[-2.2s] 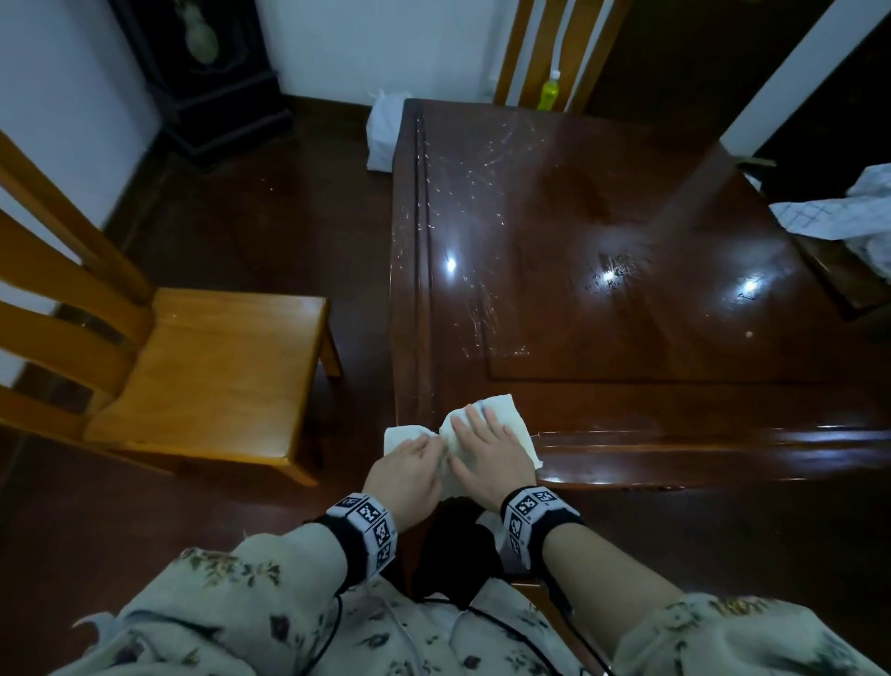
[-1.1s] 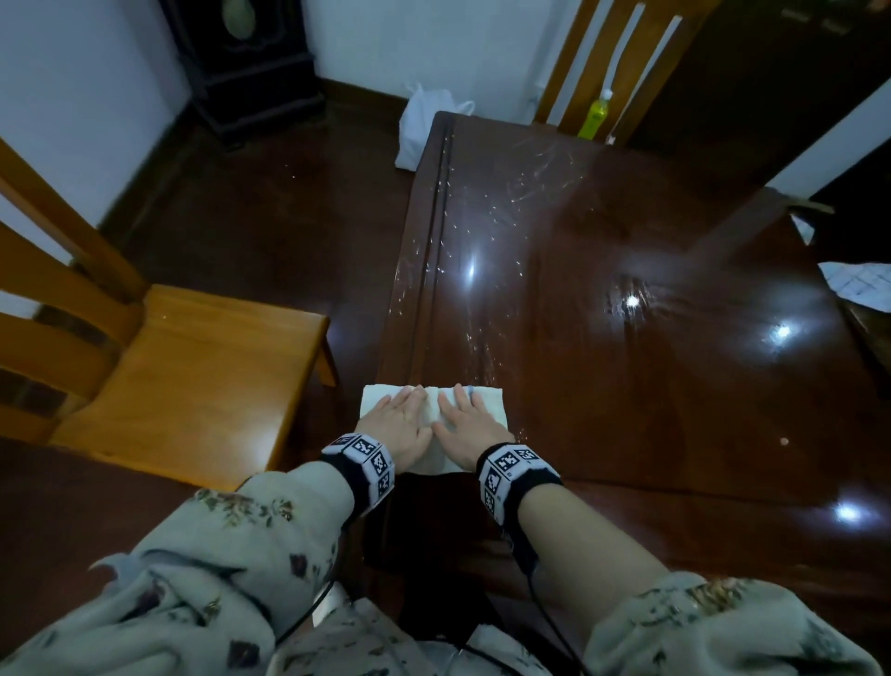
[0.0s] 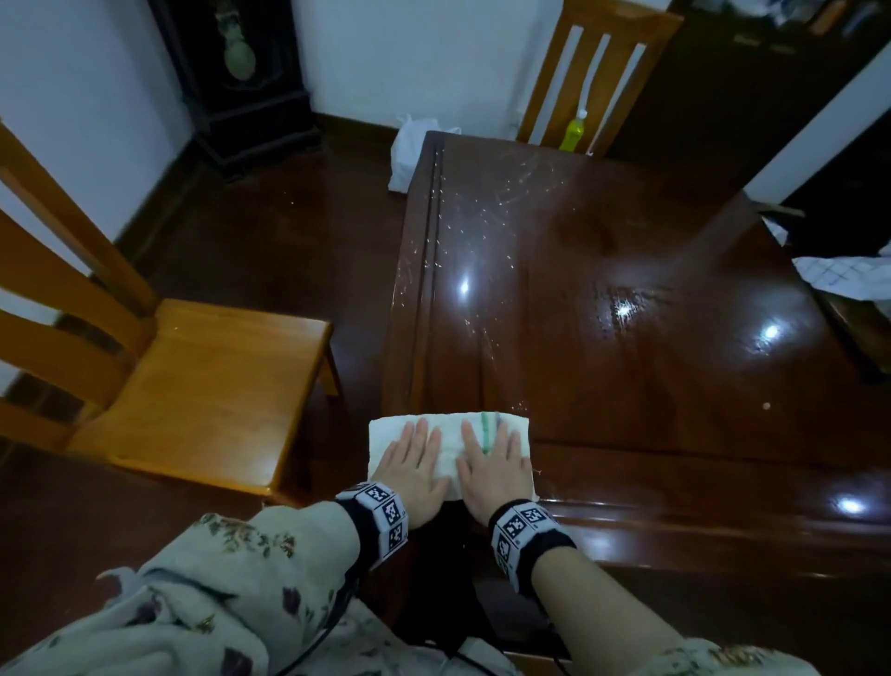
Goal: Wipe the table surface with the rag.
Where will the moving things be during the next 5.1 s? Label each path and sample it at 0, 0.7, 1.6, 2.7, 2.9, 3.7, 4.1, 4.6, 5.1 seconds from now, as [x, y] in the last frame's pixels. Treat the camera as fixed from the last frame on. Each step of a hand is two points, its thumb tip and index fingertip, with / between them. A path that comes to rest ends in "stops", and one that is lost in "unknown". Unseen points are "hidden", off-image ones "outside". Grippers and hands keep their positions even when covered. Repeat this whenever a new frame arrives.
white rag with green stripe: [450, 452] [475, 404] [487, 248] [461, 355] [450, 400] [493, 464] [542, 459] [532, 466] [452, 507]
left hand: [445, 471]/[433, 426] [467, 405]/[468, 378] [483, 250]/[482, 233] [453, 364]/[458, 335] [442, 414]/[449, 378] [484, 484]/[503, 444] [527, 484]/[548, 445] [503, 488]/[532, 455] [436, 541]/[458, 489]
right hand: [463, 454]/[471, 417] [486, 406]/[497, 373] [495, 251]/[502, 231] [469, 363]/[476, 332] [462, 410]/[469, 376] [507, 476]/[529, 441] [557, 468]/[574, 434] [549, 476]/[564, 443] [465, 521]/[479, 482]

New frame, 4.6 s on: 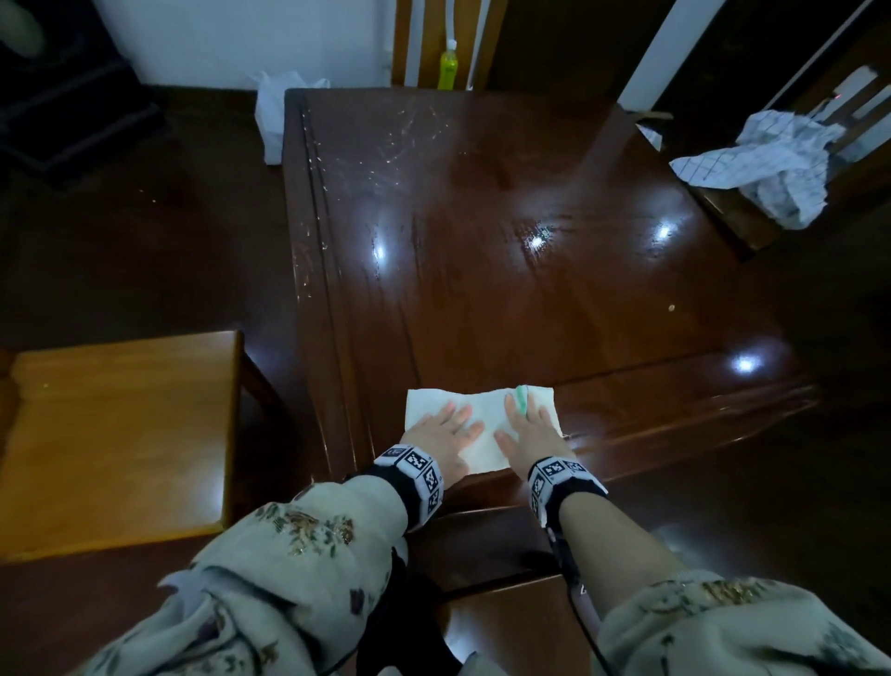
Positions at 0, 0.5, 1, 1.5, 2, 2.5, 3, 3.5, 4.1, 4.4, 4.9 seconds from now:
white rag with green stripe: [482, 425] [413, 490] [365, 492] [354, 395] [338, 337] [326, 273] [321, 231] [326, 249] [357, 322] [362, 320] [357, 243]
left hand: [459, 455]/[479, 415] [406, 528]/[415, 471] [352, 535]/[361, 472] [360, 434]/[351, 389] [341, 358]/[341, 322] [324, 297]/[328, 264] [313, 243]/[321, 223] [325, 273]/[329, 246] [333, 343]/[341, 321] [342, 335]/[337, 325] [350, 246]/[341, 236]
right hand: [500, 429]/[507, 393] [430, 498]/[435, 456] [370, 497]/[363, 448] [342, 394]/[348, 361] [334, 331]/[336, 302] [323, 264]/[326, 244] [318, 224]/[321, 205] [324, 247]/[324, 223] [352, 327]/[369, 298] [361, 326]/[382, 293] [355, 252]/[375, 223]

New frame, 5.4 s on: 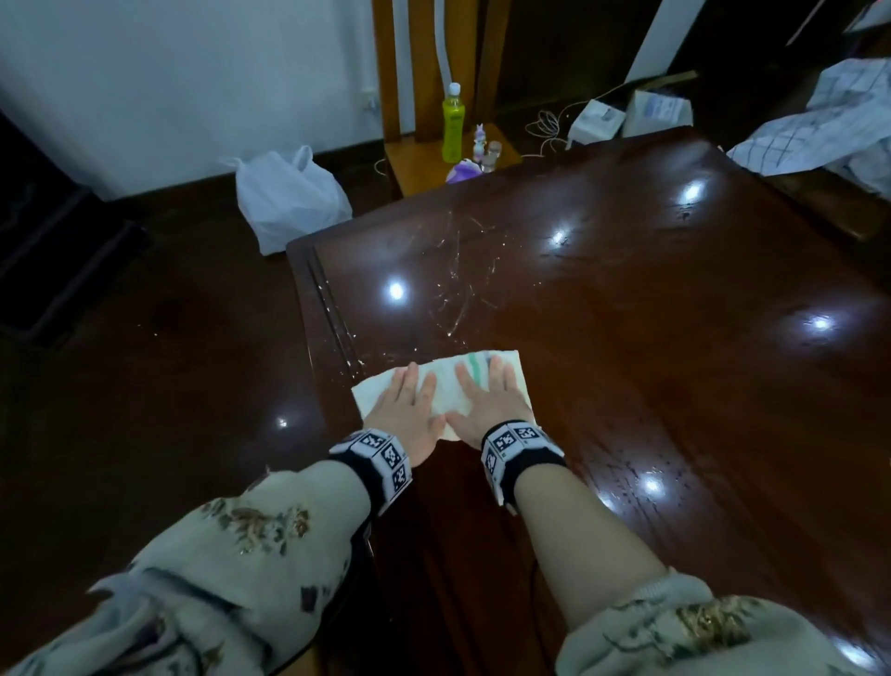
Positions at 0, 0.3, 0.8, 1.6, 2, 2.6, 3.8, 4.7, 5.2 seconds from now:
white rag with green stripe: [443, 394] [447, 341] [447, 347] [441, 525] [399, 454] [360, 336] [342, 307] [345, 338] [359, 398]
left hand: [442, 409]/[428, 370] [445, 352]/[434, 318] [441, 358]/[435, 323] [424, 556]/[417, 498] [385, 462]/[377, 425] [338, 343]/[333, 317] [323, 306]/[325, 276] [340, 360]/[341, 329] [335, 408]/[350, 377]
right hand: [450, 409]/[462, 358] [449, 355]/[462, 311] [449, 360]/[466, 319] [445, 546]/[459, 508] [394, 465]/[401, 426] [352, 342]/[355, 306] [335, 307]/[341, 274] [353, 348]/[340, 303] [362, 430]/[357, 375]

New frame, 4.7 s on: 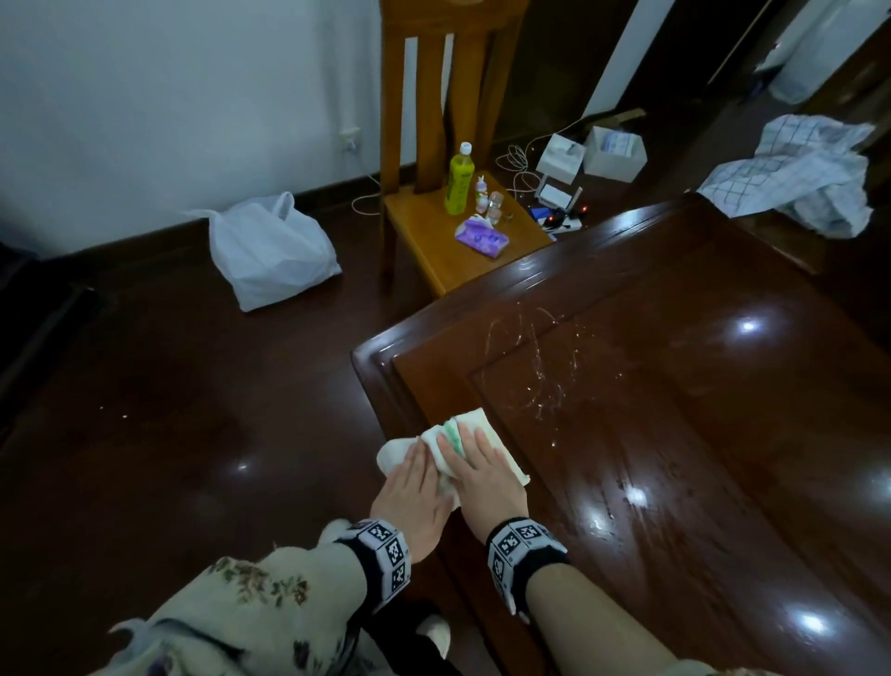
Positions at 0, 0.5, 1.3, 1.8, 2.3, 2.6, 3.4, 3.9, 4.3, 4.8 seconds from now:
white rag with green stripe: [448, 461] [482, 534] [395, 413] [392, 394] [463, 541] [487, 594] [498, 427] [486, 398] [503, 433] [491, 424]
left hand: [446, 488]/[432, 445] [472, 558]/[463, 507] [334, 447]/[345, 424] [346, 429]/[357, 417] [425, 468]/[431, 469] [432, 472]/[430, 486] [518, 387]/[500, 413] [488, 376]/[496, 372] [482, 425]/[486, 414] [468, 439]/[489, 416]
right hand: [463, 474]/[442, 425] [488, 567]/[471, 505] [388, 394]/[372, 361] [388, 395]/[370, 364] [486, 573]/[470, 550] [501, 564]/[486, 553] [527, 439]/[517, 382] [541, 382]/[543, 379] [543, 453]/[541, 449] [499, 461]/[512, 432]

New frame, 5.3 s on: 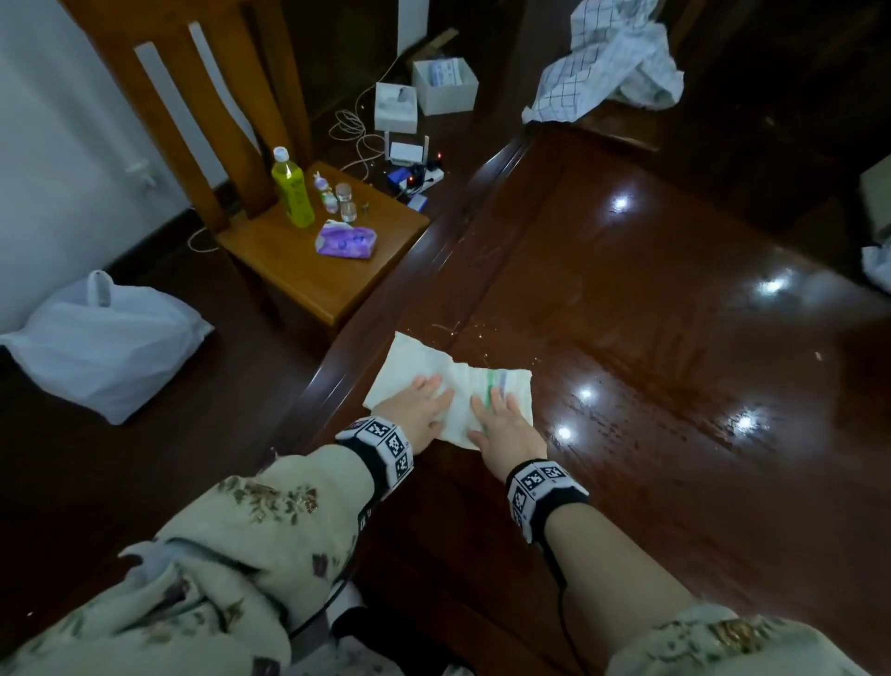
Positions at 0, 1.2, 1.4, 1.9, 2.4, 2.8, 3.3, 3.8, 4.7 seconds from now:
white rag with green stripe: [450, 394] [461, 312] [450, 341] [420, 439] [461, 473] [488, 379] [512, 299] [488, 349] [381, 476]
left hand: [437, 416]/[453, 384] [452, 341]/[463, 309] [439, 370]/[454, 339] [407, 483]/[428, 440] [438, 505]/[466, 475] [478, 401]/[491, 380] [507, 319]/[509, 305] [472, 370]/[489, 348] [346, 494]/[381, 467]
right hand: [471, 424]/[474, 387] [491, 337]/[475, 306] [483, 378]/[467, 341] [452, 491]/[442, 441] [478, 519]/[489, 480] [510, 411]/[508, 378] [534, 326]/[526, 299] [512, 381]/[512, 352] [389, 542]/[407, 488]

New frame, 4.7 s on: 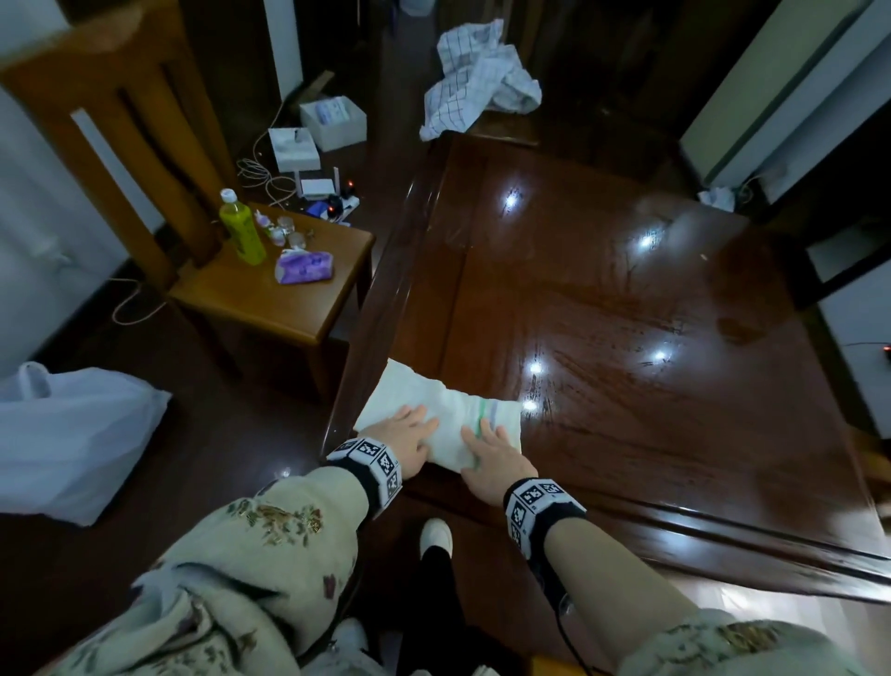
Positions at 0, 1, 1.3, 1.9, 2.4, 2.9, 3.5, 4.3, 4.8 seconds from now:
white rag with green stripe: [441, 418] [447, 319] [447, 284] [449, 221] [449, 199] [448, 206] [440, 270] [424, 380] [451, 400]
left hand: [420, 438]/[436, 414] [428, 323]/[433, 313] [432, 290]/[437, 276] [439, 224]/[444, 216] [439, 202]/[445, 194] [439, 211]/[444, 200] [427, 278]/[431, 261] [405, 405]/[415, 376] [436, 430]/[446, 398]
right hand: [468, 465]/[463, 424] [454, 340]/[440, 319] [464, 304]/[440, 280] [468, 237]/[449, 215] [468, 215]/[452, 193] [468, 221]/[452, 198] [465, 294]/[444, 264] [454, 416]/[429, 375] [461, 430]/[463, 395]

